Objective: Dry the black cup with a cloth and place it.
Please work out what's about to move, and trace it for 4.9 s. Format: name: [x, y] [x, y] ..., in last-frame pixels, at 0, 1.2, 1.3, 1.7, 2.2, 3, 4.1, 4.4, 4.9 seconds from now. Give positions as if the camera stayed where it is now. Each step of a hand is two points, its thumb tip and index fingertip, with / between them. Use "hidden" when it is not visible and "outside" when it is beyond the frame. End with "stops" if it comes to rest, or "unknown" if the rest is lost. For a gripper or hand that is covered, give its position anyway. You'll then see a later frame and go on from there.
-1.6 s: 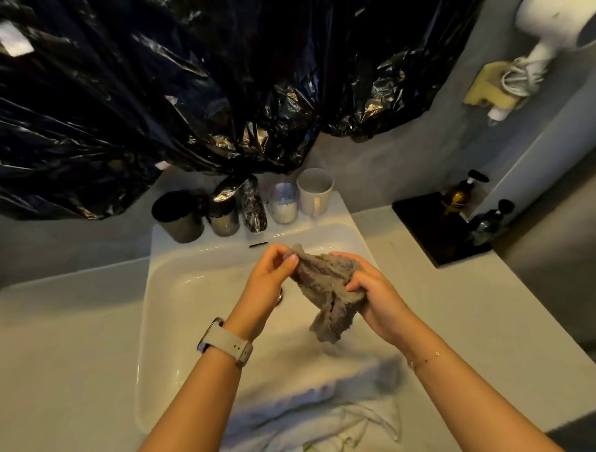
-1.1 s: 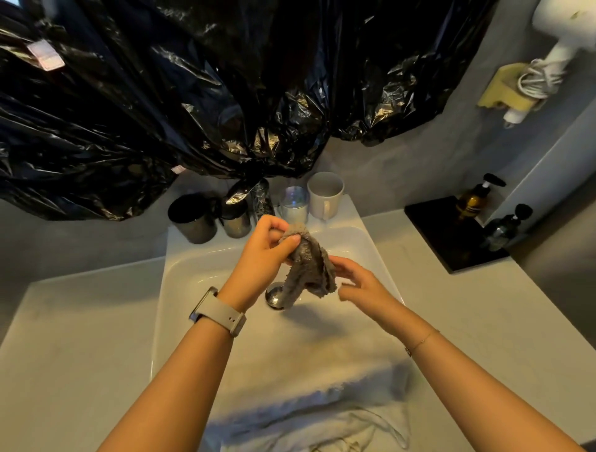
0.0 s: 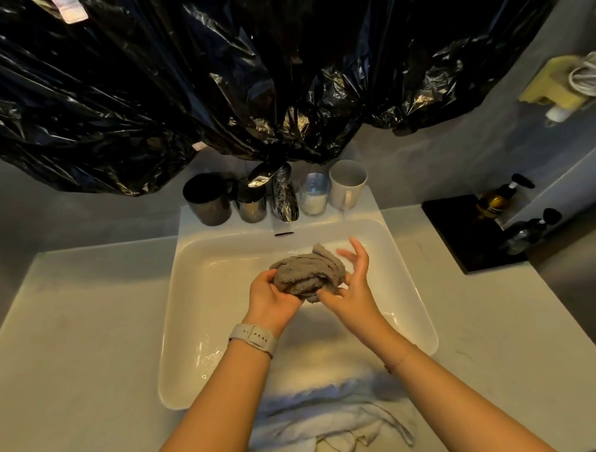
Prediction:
grey cloth: [308, 274] [297, 289] [299, 292] [307, 286] [294, 305] [318, 295] [301, 310] [305, 300] [317, 312]
left hand: [284, 270]/[302, 261] [291, 272]/[303, 265] [314, 297]/[321, 289] [302, 288]/[296, 286] [291, 302]/[282, 299] [320, 320]/[302, 306] [300, 311]/[286, 318] [306, 313]/[299, 293] [277, 297]/[288, 305]
right hand: [315, 289]/[340, 240] [315, 284]/[303, 271] [313, 280]/[301, 269] [320, 297]/[322, 302] unknown

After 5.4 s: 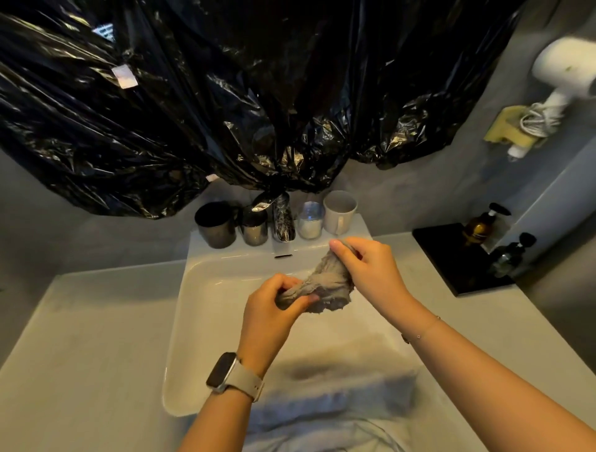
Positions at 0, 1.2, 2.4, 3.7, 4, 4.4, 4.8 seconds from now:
grey cloth: [324, 284] [322, 286] [294, 283] [322, 302] [314, 308] [309, 319] [317, 310]
black mug with handle: [216, 225] [216, 225] [213, 226] [280, 309] [289, 300] [297, 294] [297, 291]
left hand: [314, 297]/[303, 298] [319, 242]/[310, 242] [231, 235]/[200, 221] [299, 316]/[297, 300] [294, 275]/[294, 286] [279, 265]/[290, 282] [289, 272]/[289, 282]
right hand: [331, 242]/[349, 267] [315, 248]/[311, 257] [308, 258]/[294, 259] [306, 321]/[309, 300] [295, 297]/[297, 292] [291, 324]/[289, 297] [292, 309]/[290, 297]

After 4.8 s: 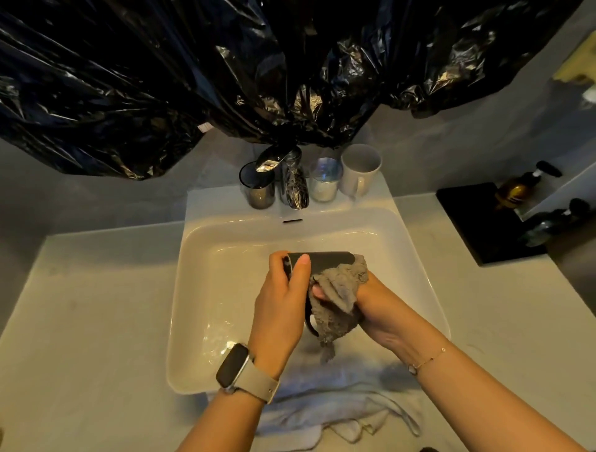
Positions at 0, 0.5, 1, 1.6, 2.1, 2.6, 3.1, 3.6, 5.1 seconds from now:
grey cloth: [337, 298] [336, 318] [330, 320] [333, 315] [334, 327] [336, 304] [340, 299] [329, 329] [339, 314]
black mug with handle: [313, 273] [321, 295] [317, 294] [309, 301] [310, 303] [307, 302] [313, 305] [302, 313] [316, 307]
left hand: [304, 253]/[303, 261] [307, 266]/[308, 270] [295, 257]/[308, 262] [299, 283]/[300, 268] [286, 267]/[308, 277] [290, 272]/[299, 275] [299, 280]/[302, 283] [282, 283]/[302, 297] [303, 283]/[301, 281]
right hand: [308, 297]/[304, 281] [315, 313]/[308, 300] [315, 325]/[327, 321] [316, 303]/[301, 292] [316, 330]/[319, 332] [329, 281]/[323, 281] [338, 272]/[326, 270] [338, 340]/[309, 317] [349, 269]/[328, 278]

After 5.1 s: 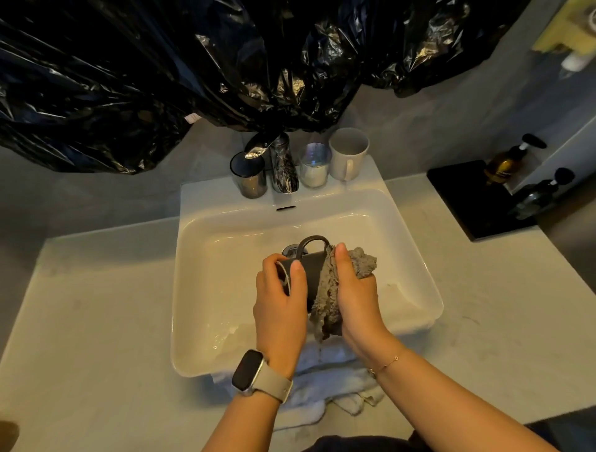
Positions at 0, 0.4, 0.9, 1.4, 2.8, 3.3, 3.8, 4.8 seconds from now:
grey cloth: [332, 289] [378, 272] [348, 273] [349, 286] [341, 300] [339, 291] [343, 300] [338, 293]
black mug with handle: [307, 279] [301, 289] [313, 305] [310, 313] [301, 271] [296, 274] [299, 280] [309, 256]
left hand: [295, 261]/[294, 260] [274, 261]/[284, 265] [295, 257]/[304, 268] [301, 261]/[307, 276] [308, 266]/[298, 243] [299, 269]/[298, 251] [306, 279]/[296, 248] [297, 263]/[289, 252]
right hand: [340, 245]/[320, 255] [368, 251]/[365, 252] [339, 273]/[328, 260] [338, 284]/[325, 276] [333, 266]/[311, 267] [339, 267]/[318, 263] [329, 267]/[314, 273] [341, 258]/[321, 260]

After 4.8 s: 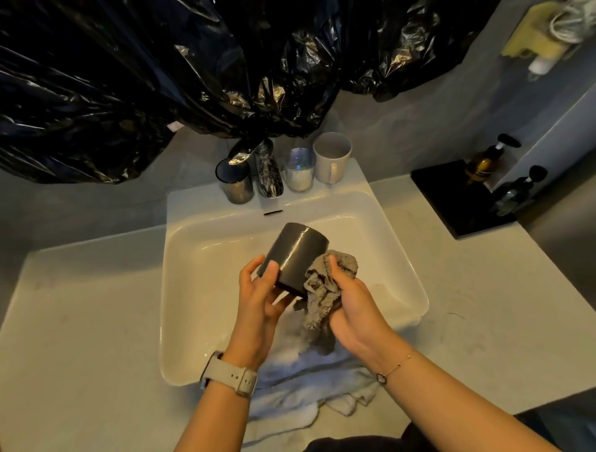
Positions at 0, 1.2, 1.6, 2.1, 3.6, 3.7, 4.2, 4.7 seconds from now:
grey cloth: [324, 294] [327, 291] [326, 276] [321, 258] [321, 288] [316, 287] [328, 279] [319, 272]
black mug with handle: [294, 258] [294, 283] [297, 285] [285, 273] [294, 279] [288, 278] [293, 283] [288, 277]
left hand: [282, 266]/[275, 255] [299, 250]/[288, 255] [295, 246]/[289, 257] [267, 238]/[304, 253] [299, 263]/[283, 250] [293, 260]/[281, 250] [271, 259]/[282, 259] [268, 256]/[283, 256]
right hand: [326, 259]/[307, 262] [301, 247]/[290, 254] [300, 251]/[295, 249] [299, 265]/[307, 237] [308, 247]/[295, 257] [305, 249]/[291, 257] [309, 287]/[311, 280] [298, 280]/[306, 268]

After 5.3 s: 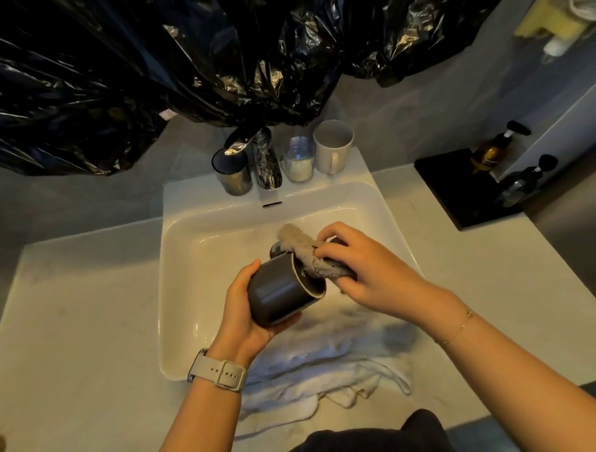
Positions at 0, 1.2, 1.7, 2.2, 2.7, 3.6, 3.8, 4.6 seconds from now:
grey cloth: [308, 253] [319, 251] [349, 280] [331, 271] [332, 268] [342, 302] [355, 267] [311, 290]
black mug with handle: [285, 290] [290, 285] [297, 288] [294, 252] [295, 258] [288, 249] [283, 255] [291, 271]
left hand: [267, 260]/[284, 268] [264, 260]/[286, 263] [275, 270]/[302, 275] [267, 246]/[276, 251] [274, 252]/[273, 258] [313, 285]/[278, 231] [299, 290]/[275, 235] [282, 252]/[300, 259]
right hand: [328, 272]/[309, 254] [315, 256]/[309, 249] [338, 254]/[332, 251] [329, 263]/[324, 248] [323, 253]/[314, 254] [316, 246]/[304, 261] [369, 289]/[339, 238] [302, 293]/[297, 274]

